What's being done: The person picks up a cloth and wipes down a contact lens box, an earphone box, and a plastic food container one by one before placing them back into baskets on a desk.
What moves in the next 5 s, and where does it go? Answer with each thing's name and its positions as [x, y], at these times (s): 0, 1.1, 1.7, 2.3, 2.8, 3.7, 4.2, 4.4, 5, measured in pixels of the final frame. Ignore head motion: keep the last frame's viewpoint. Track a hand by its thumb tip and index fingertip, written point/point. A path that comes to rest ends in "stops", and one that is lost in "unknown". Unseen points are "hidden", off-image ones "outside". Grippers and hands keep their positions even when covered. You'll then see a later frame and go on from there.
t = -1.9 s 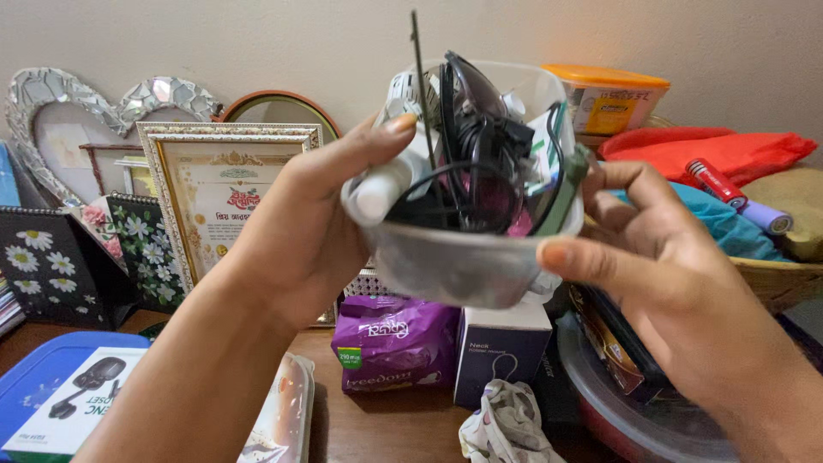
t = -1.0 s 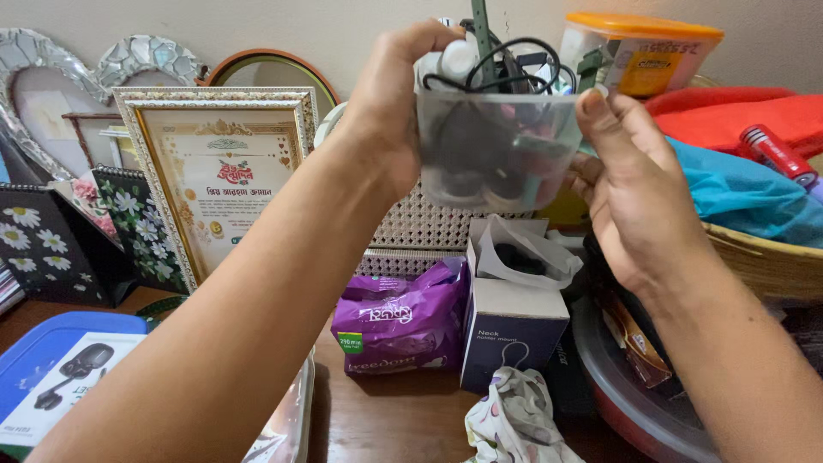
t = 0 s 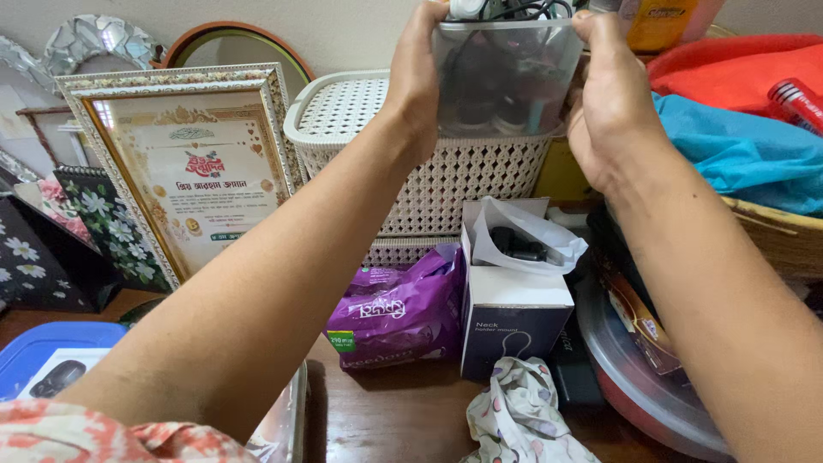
clear plastic tub of cables and small items: [504, 64] [500, 60] [472, 102] stops
white cloth with colorful spots: [521, 414] [521, 414] [521, 414] [521, 414] [546, 431] outside outside outside outside
white and green earphone box: [62, 379] [62, 379] [62, 379] [62, 379] [62, 379] [62, 379] [62, 379] [62, 379] [76, 428]
left hand: [445, 12]/[475, 31] [439, 87]/[431, 64] [416, 387]/[426, 375] outside outside outside outside outside outside
right hand: [589, 17]/[552, 22] [549, 86]/[557, 70] [364, 450]/[356, 435] outside outside/[457, 423] outside/[350, 436] outside/[199, 455] outside outside

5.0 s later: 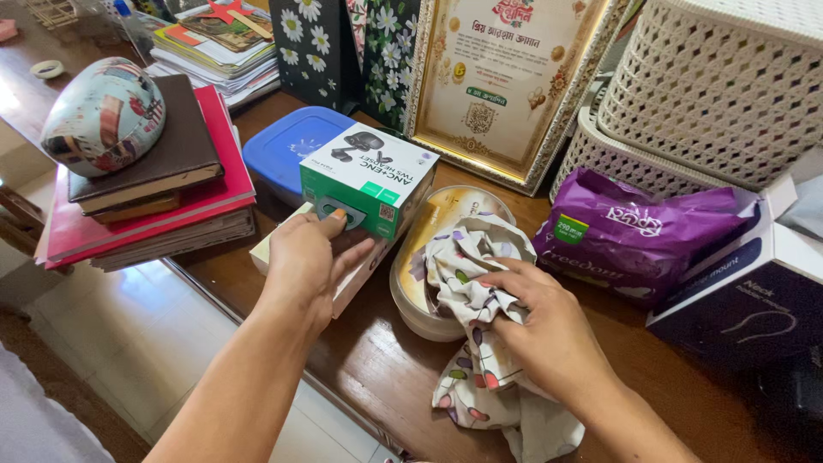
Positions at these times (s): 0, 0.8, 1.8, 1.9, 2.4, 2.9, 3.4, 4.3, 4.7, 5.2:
white cloth with colorful spots: [491, 322] [516, 351] [469, 285] [457, 266] [374, 283] [372, 298] [358, 316] [401, 272] [308, 276] [386, 250]
white and green earphone box: [368, 177] [473, 215] hidden hidden [481, 211] stops
Angel Soft contact lens box: [347, 264] [347, 264] [347, 264] [347, 264] [357, 211] [347, 231] [333, 259] [316, 278] [338, 243] [321, 286]
left hand: [338, 210]/[347, 216] [461, 261]/[453, 265] [327, 278]/[344, 297] [280, 264]/[294, 282] [234, 231]/[246, 248] [206, 257]/[288, 258] [237, 275]/[300, 251] [220, 263]/[284, 244] [219, 248]/[273, 219] [223, 278]/[286, 249]
right hand: [496, 321]/[482, 280] [529, 298]/[526, 286] [474, 181]/[450, 188] [444, 159]/[425, 164] [294, 266]/[283, 224] [291, 294]/[275, 236] [270, 336]/[248, 285] [313, 195]/[318, 138] [215, 324]/[206, 259] [298, 158]/[306, 126]

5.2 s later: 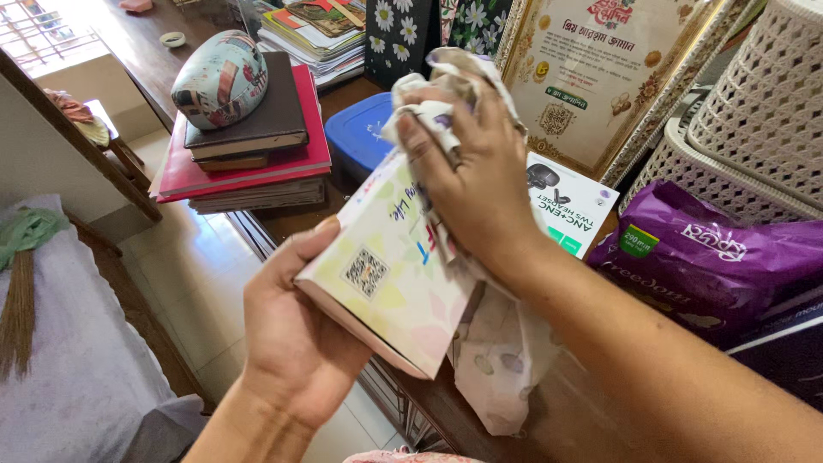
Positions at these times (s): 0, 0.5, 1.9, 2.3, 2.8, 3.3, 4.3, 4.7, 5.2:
white cloth with colorful spots: [476, 225] [566, 248] [641, 381] [574, 397] [578, 370] [605, 404] [663, 458] [639, 417] [635, 452]
Angel Soft contact lens box: [405, 251] [456, 294] [576, 462] [560, 460] [569, 448] [572, 444] [575, 424] [570, 435] [561, 393]
left hand: [326, 225]/[379, 210] [329, 274]/[396, 273] [470, 349]/[543, 390] [453, 346]/[549, 381] [460, 357]/[547, 383] [451, 352]/[536, 380] [442, 335]/[510, 368] [460, 313]/[555, 358] [460, 304]/[522, 352]
right hand: [406, 125]/[414, 97] [543, 104]/[556, 105] [636, 359]/[647, 306] [567, 424]/[555, 331] [561, 371]/[555, 330] [580, 340]/[582, 307] outside/[511, 407] [500, 366]/[510, 318] outside/[523, 418]

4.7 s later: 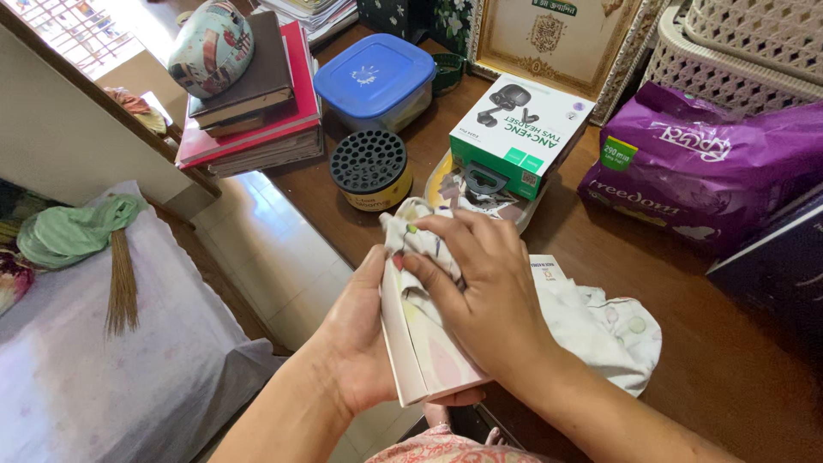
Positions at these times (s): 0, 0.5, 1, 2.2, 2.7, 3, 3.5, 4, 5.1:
white cloth with colorful spots: [540, 306] [523, 334] [539, 310] [547, 303] [585, 332] [593, 345] [568, 314] [590, 359] [590, 306]
Angel Soft contact lens box: [463, 322] [476, 293] [476, 285] [485, 287] [488, 281] [495, 280] [493, 280] [501, 278] [515, 266]
left hand: [384, 229]/[477, 263] [398, 225]/[457, 264] [380, 214]/[429, 243] [396, 192]/[446, 226] [473, 218]/[449, 219] [473, 207]/[446, 214] [423, 157]/[472, 212] [459, 173]/[468, 197] [499, 180]/[477, 194]
right hand: [407, 269]/[419, 226] [418, 354]/[422, 310] [401, 281]/[422, 247] [420, 247]/[434, 209] [536, 226]/[556, 214] [564, 239]/[584, 232] [456, 249]/[468, 208] [549, 240]/[558, 223] [497, 278]/[510, 242]

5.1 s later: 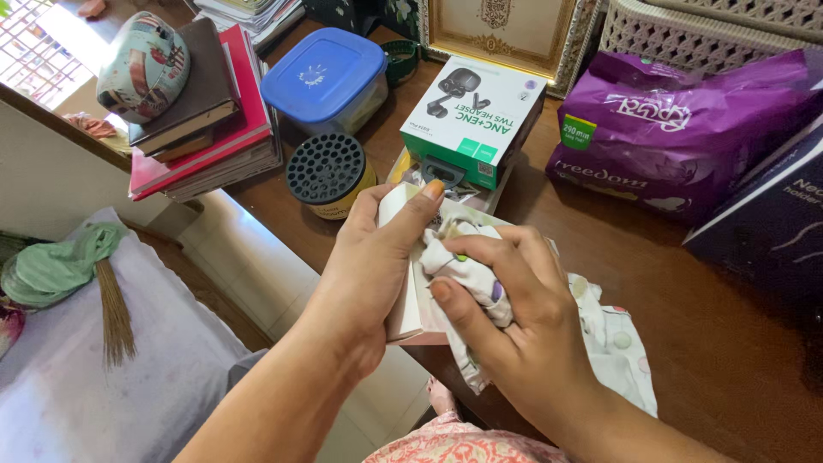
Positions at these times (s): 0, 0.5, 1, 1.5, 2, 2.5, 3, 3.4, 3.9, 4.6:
white cloth with colorful spots: [540, 309] [563, 340] [568, 353] [573, 357] [585, 353] [624, 291] [560, 308] [572, 285] [556, 287] [615, 312]
Angel Soft contact lens box: [465, 270] [463, 266] [466, 265] [464, 265] [469, 268] [468, 285] [458, 286] [456, 283] [448, 291] [472, 287]
left hand: [432, 183]/[421, 196] [428, 184]/[417, 191] [427, 178]/[418, 184] [422, 169]/[420, 186] [410, 183]/[409, 197] [403, 186]/[411, 209] [383, 183]/[418, 217] [372, 169]/[414, 204] [375, 168]/[413, 204] [396, 191]/[411, 215]
right hand: [440, 290]/[452, 247] [533, 267]/[541, 244] [546, 256]/[557, 239] [531, 279]/[529, 249] [543, 237]/[545, 212] [577, 231]/[586, 191] [414, 342]/[404, 302] [446, 209]/[448, 184] [416, 251]/[420, 218] [533, 231]/[543, 223]

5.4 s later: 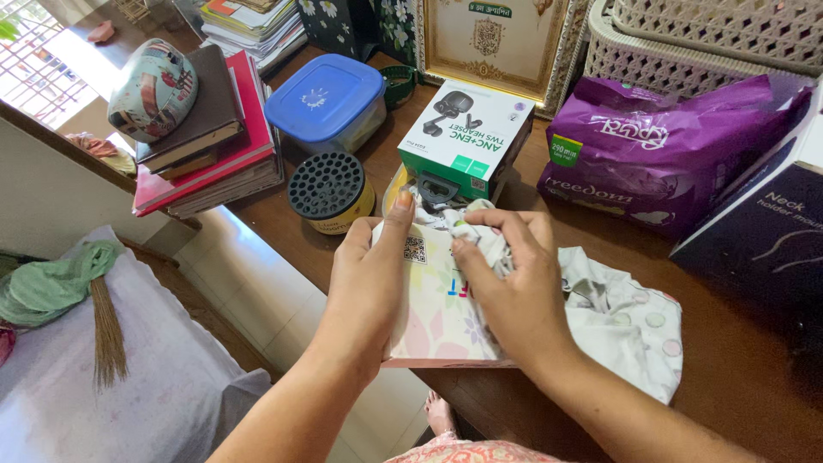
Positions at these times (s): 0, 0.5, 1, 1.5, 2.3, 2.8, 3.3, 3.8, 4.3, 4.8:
white cloth with colorful spots: [579, 302] [559, 309] [607, 316] [629, 329] [607, 313] [578, 336] [590, 336] [606, 340] [646, 349] [646, 355]
Angel Soft contact lens box: [457, 296] [464, 298] [468, 294] [484, 294] [474, 298] [491, 302] [476, 307] [476, 305] [508, 303] [504, 307]
left hand: [399, 197]/[416, 232] [374, 185]/[427, 208] [383, 182]/[431, 209] [386, 182]/[432, 208] [395, 191]/[442, 211] [371, 190]/[439, 216] [385, 196]/[439, 219] [404, 200]/[451, 223] [450, 197]/[458, 211] [474, 237]/[441, 225]
right hand: [461, 247]/[471, 224] [418, 264]/[422, 230] [495, 250]/[502, 226] [547, 231]/[552, 221] [475, 246]/[482, 221] [428, 331]/[431, 273] [467, 305]/[463, 257] [492, 281]/[498, 242] [560, 263]/[570, 241] [580, 258]/[581, 247]

